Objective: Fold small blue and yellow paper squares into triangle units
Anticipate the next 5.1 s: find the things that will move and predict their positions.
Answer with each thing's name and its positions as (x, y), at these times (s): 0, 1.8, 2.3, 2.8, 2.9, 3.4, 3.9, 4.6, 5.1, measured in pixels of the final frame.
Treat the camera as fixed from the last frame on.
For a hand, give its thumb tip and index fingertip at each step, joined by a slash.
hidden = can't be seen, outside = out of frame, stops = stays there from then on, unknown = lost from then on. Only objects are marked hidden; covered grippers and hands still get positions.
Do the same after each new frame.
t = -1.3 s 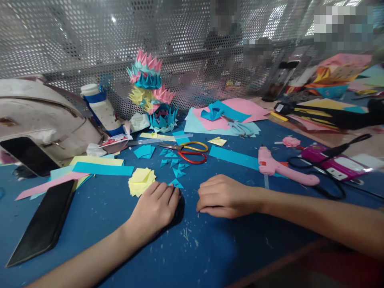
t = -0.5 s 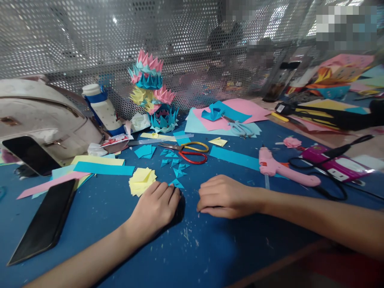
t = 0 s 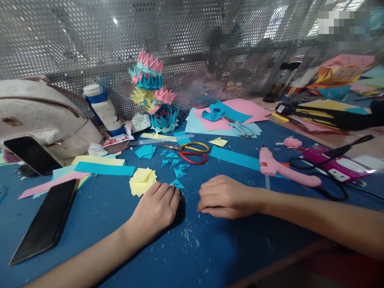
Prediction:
small blue paper square: (145, 151) (145, 151) (146, 153) (183, 207) (183, 201) (183, 211) (184, 216) (186, 219) (186, 215)
right hand: (203, 210)/(200, 212) (201, 213)/(200, 215) (184, 208)/(186, 206) (184, 206)/(196, 207) (184, 204)/(198, 204) (187, 201)/(191, 201) (190, 206)/(186, 205) (196, 225)/(200, 220) (191, 209)/(202, 212)

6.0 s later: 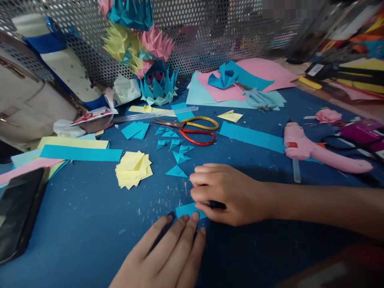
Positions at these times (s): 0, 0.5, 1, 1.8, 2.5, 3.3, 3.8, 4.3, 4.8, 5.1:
small blue paper square: (189, 211) (191, 212) (190, 212) (195, 214) (195, 220) (191, 228) (188, 226) (191, 225) stops
left hand: (202, 272)/(203, 233) (202, 270)/(197, 230) (201, 265)/(196, 225) (196, 247)/(205, 223) (179, 258)/(190, 252) (179, 218)/(190, 203) (172, 210)/(181, 215) (169, 244)/(185, 224) (172, 249)/(184, 227) (171, 249)/(185, 227)
right hand: (197, 202)/(210, 207) (197, 204)/(209, 206) (198, 203)/(208, 207) (195, 207)/(205, 205) (197, 214)/(202, 207) (197, 229)/(195, 219) (197, 224)/(191, 220) (205, 242)/(194, 230) (203, 234)/(194, 227) (202, 237)/(193, 228)

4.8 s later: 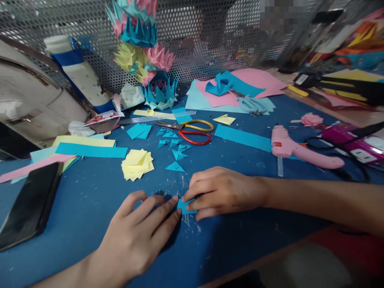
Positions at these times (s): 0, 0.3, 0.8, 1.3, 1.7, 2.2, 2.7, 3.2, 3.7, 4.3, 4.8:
small blue paper square: (186, 206) (186, 205) (180, 207) (183, 207) (182, 205) (181, 198) (184, 208) (191, 217) (184, 200) (185, 204) (185, 205)
left hand: (171, 224)/(181, 211) (169, 224)/(182, 211) (169, 226)/(183, 212) (168, 224)/(185, 216) (181, 207)/(181, 198) (165, 198)/(177, 202) (174, 194)/(176, 173) (177, 210)/(184, 177) (172, 199)/(180, 183) (173, 192)/(175, 198) (177, 209)/(184, 207)
right hand: (196, 214)/(189, 211) (196, 216)/(188, 212) (186, 215)/(176, 201) (203, 209)/(212, 205) (187, 222)/(188, 197) (189, 193)/(189, 192) (188, 197)/(178, 183) (188, 208)/(190, 206) (190, 196)/(194, 193) (189, 193)/(188, 193) (198, 205)/(193, 203)

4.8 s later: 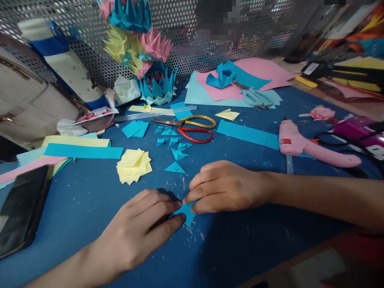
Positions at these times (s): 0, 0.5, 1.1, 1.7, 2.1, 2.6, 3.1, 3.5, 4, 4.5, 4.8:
left hand: (178, 219)/(186, 214) (178, 224)/(184, 223) (178, 223)/(187, 221) (175, 246)/(191, 228) (177, 255)/(191, 231) (178, 261)/(194, 231) (179, 210)/(179, 199) (178, 199)/(178, 200) (178, 203)/(181, 200) (174, 226)/(194, 220) (175, 229)/(192, 221)
right hand: (201, 214)/(195, 209) (201, 212)/(195, 209) (201, 211)/(195, 209) (196, 219)/(187, 208) (185, 232)/(173, 209) (200, 212)/(221, 209) (187, 223)/(191, 200) (195, 210)/(210, 209) (194, 199)/(195, 199) (201, 207)/(194, 207) (203, 211)/(191, 210)

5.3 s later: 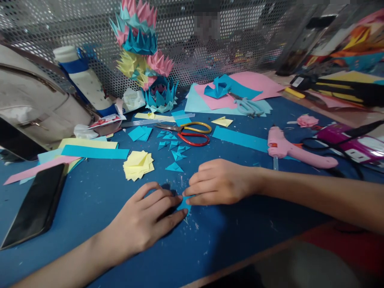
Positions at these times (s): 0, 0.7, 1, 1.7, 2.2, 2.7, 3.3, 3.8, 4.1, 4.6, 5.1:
small blue paper square: (184, 205) (185, 201) (181, 203) (178, 206) (181, 202) (179, 196) (186, 210) (191, 206) stops
left hand: (176, 215)/(190, 210) (179, 237)/(191, 216) (179, 243)/(191, 216) (174, 241)/(192, 217) (177, 203)/(177, 193) (172, 190)/(167, 195) (175, 198)/(177, 195) (176, 225)/(187, 208) (174, 220)/(187, 206) (172, 219)/(186, 206) (169, 211)/(181, 195)
right hand: (197, 203)/(188, 202) (201, 200)/(211, 199) (197, 206)/(190, 199) (191, 205)/(179, 201) (184, 204)/(187, 194) (183, 192)/(202, 193) (188, 196)/(195, 198) (188, 191)/(190, 191) (190, 203)/(185, 199) (190, 199)/(186, 199) (190, 193)/(191, 195)

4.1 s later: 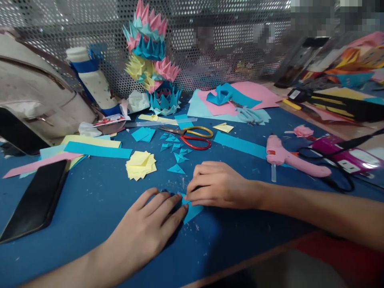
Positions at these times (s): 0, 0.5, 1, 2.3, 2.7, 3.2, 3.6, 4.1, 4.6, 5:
left hand: (177, 219)/(188, 207) (175, 218)/(188, 207) (171, 211)/(182, 196) (171, 210)/(180, 195) (175, 215)/(185, 203) (176, 216)/(192, 202) (175, 217)/(189, 203) (172, 219)/(190, 202) (170, 221)/(193, 206) (169, 220)/(193, 206)
right hand: (192, 204)/(187, 200) (192, 200)/(187, 200) (193, 194)/(192, 197) (192, 198)/(188, 198) (190, 199)/(191, 199) (192, 201)/(191, 202) (191, 197)/(201, 199) (195, 203)/(196, 199) (201, 197)/(215, 196) (197, 197)/(195, 196)

